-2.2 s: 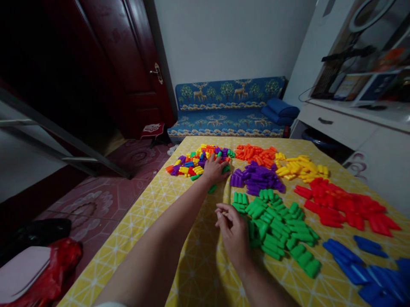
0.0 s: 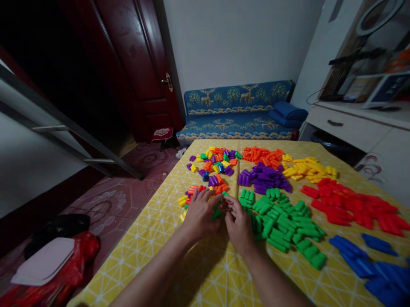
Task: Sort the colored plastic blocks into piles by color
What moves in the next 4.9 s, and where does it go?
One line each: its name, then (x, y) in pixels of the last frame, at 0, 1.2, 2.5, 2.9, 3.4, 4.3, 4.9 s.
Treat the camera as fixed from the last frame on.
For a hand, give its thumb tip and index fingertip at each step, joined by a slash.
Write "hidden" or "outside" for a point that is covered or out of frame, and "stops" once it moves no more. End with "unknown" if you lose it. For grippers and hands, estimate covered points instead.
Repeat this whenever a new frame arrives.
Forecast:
bunch of green blocks: (219, 209) (249, 215) hidden hidden hidden hidden hidden
orange block: hidden hidden hidden hidden (225, 187) (220, 191) (232, 199)
left hand: (218, 218)/(225, 197) (250, 207)/(258, 197) (219, 189)/(221, 173) (227, 193)/(224, 179) (221, 189)/(222, 187) (218, 185)/(221, 185) (224, 191)/(229, 193)
right hand: (229, 212)/(224, 198) (214, 229)/(210, 230) (214, 227)/(207, 228) (215, 226)/(209, 229) (216, 217)/(210, 218) (235, 206)/(237, 193) (234, 203)/(231, 199)

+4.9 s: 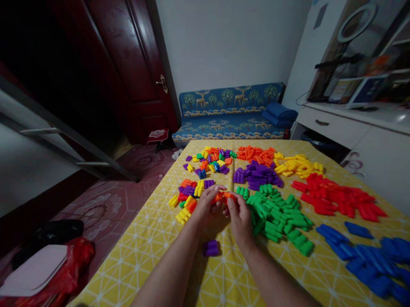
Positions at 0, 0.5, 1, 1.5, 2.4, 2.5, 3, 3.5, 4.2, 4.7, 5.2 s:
purple block: (211, 248) (211, 248) (211, 248) (211, 248) (211, 248) (211, 248) (211, 248) (221, 231) (229, 214) (233, 210) (232, 205)
purple block: (209, 183) (209, 183) (209, 183) (209, 183) (209, 183) (209, 183) (209, 183) (214, 187) (224, 192) (228, 201) (226, 200)
orange block: (227, 195) (227, 198) (258, 158) hidden hidden hidden hidden hidden hidden hidden hidden
orange block: (218, 197) (222, 191) (225, 188) (226, 187) hidden hidden hidden hidden hidden hidden hidden
left hand: (219, 187)/(225, 190) (224, 193)/(222, 182) (228, 190)/(227, 184) (225, 188)/(227, 185) (225, 190)/(231, 193) (224, 191)/(230, 192) (215, 194)/(216, 182) (218, 193)/(219, 190) (220, 188)/(225, 195) (228, 196)/(222, 210) (222, 191)/(228, 205)
right hand: (229, 199)/(227, 195) (228, 201)/(227, 196) (256, 161)/(257, 159) (254, 155)/(256, 148) (252, 155)/(255, 150) (253, 156)/(258, 147) (213, 246)/(212, 234) (219, 234)/(216, 228) (229, 213)/(232, 202) (233, 212)/(238, 198) (229, 207)/(231, 198)

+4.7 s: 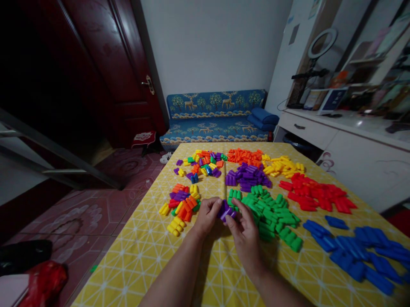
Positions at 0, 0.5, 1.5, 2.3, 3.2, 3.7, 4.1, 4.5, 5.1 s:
purple block: (229, 215) (227, 210) (237, 169) hidden hidden hidden hidden hidden hidden
purple block: (224, 206) (222, 205) (235, 166) hidden hidden hidden hidden hidden hidden
bunch of orange blocks: hidden hidden hidden hidden (201, 194) (207, 208) (219, 208) (219, 204) (275, 183)
left hand: (223, 200)/(217, 215) (216, 195)/(222, 210) (216, 193)/(225, 205) (210, 194)/(217, 203) (198, 196)/(201, 192) (199, 204)/(206, 196) (207, 192)/(208, 193) (214, 200)/(214, 195) (199, 192)/(199, 182)
right hand: (228, 216)/(232, 202) (224, 211)/(226, 202) (238, 166)/(239, 164) (218, 208)/(215, 198) (213, 215)/(210, 205) (216, 218)/(207, 198) (216, 214)/(217, 200) (220, 206)/(220, 201) (278, 185)/(281, 183)

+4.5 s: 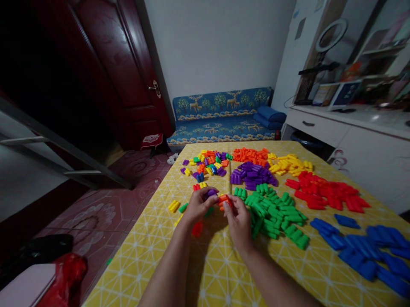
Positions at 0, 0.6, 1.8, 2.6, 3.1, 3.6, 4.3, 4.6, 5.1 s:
bunch of orange blocks: (224, 201) (280, 180) (251, 187) hidden hidden hidden hidden hidden hidden
yellow block: (218, 197) (218, 197) (218, 197) (216, 189) (228, 197) hidden hidden hidden hidden
red block: hidden hidden hidden hidden hidden hidden (206, 191) (215, 198) (211, 200)
left hand: (219, 197)/(219, 193) (204, 190)/(205, 180) (225, 204)/(231, 194) (216, 192)/(218, 185) (219, 196)/(221, 186) (211, 187)/(213, 184) (196, 189)/(197, 185) (216, 205)/(219, 193) (211, 205)/(217, 194)
right hand: (225, 203)/(225, 198) (283, 183)/(286, 181) (255, 186)/(256, 184) (223, 197)/(217, 183) (228, 201)/(227, 196) (262, 175)/(263, 165) (209, 213)/(204, 211) (230, 210)/(221, 195) (225, 212)/(216, 195)

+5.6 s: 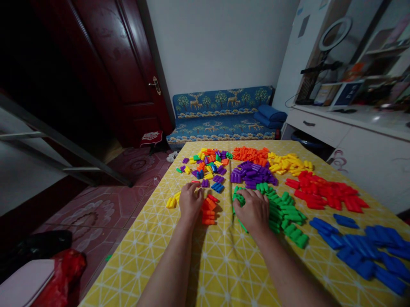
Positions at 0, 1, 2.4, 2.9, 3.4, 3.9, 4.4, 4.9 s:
red block: (213, 199) (220, 198) (305, 187) hidden hidden hidden hidden hidden
yellow block: hidden hidden hidden (200, 209) (200, 209) (208, 206) (287, 159) hidden
orange block: (209, 218) (209, 218) (209, 218) (209, 218) (211, 210) stops
orange block: (209, 205) (206, 196) hidden (194, 192) (196, 193) (200, 192) (204, 190) (205, 186)
left hand: (202, 189)/(204, 185) (217, 199)/(216, 189) (210, 194)/(214, 190) (192, 183)/(197, 182) (194, 183)/(199, 183) (198, 183)/(203, 183) (210, 193)/(208, 182) (209, 189)/(206, 184)
right hand: (238, 198)/(237, 193) (226, 205)/(219, 196) (297, 186)/(304, 181) (216, 213)/(210, 200) (211, 213)/(205, 205) (208, 210)/(204, 202) (280, 159)/(284, 154) (217, 210)/(211, 204)

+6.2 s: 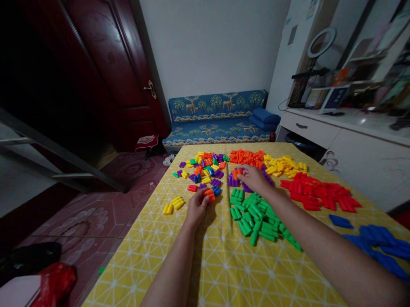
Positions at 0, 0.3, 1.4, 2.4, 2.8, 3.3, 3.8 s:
blue block: (217, 191) (217, 191) (217, 191) (210, 198) (208, 201) (213, 205) (211, 195)
bunch of purple blocks: (217, 182) (217, 182) (217, 182) (214, 199) (218, 205) (222, 207) (236, 187)
left hand: (211, 195)/(209, 189) (215, 197)/(211, 191) (213, 198)/(210, 184) (221, 209)/(222, 202) (214, 196)/(218, 197) (211, 195)/(214, 192) (212, 194)/(207, 188)
right hand: (240, 175)/(236, 169) (234, 181)/(233, 169) (227, 195)/(230, 183) (221, 213)/(221, 200) (221, 212)/(223, 197) (223, 212)/(223, 202) (235, 191)/(238, 181)

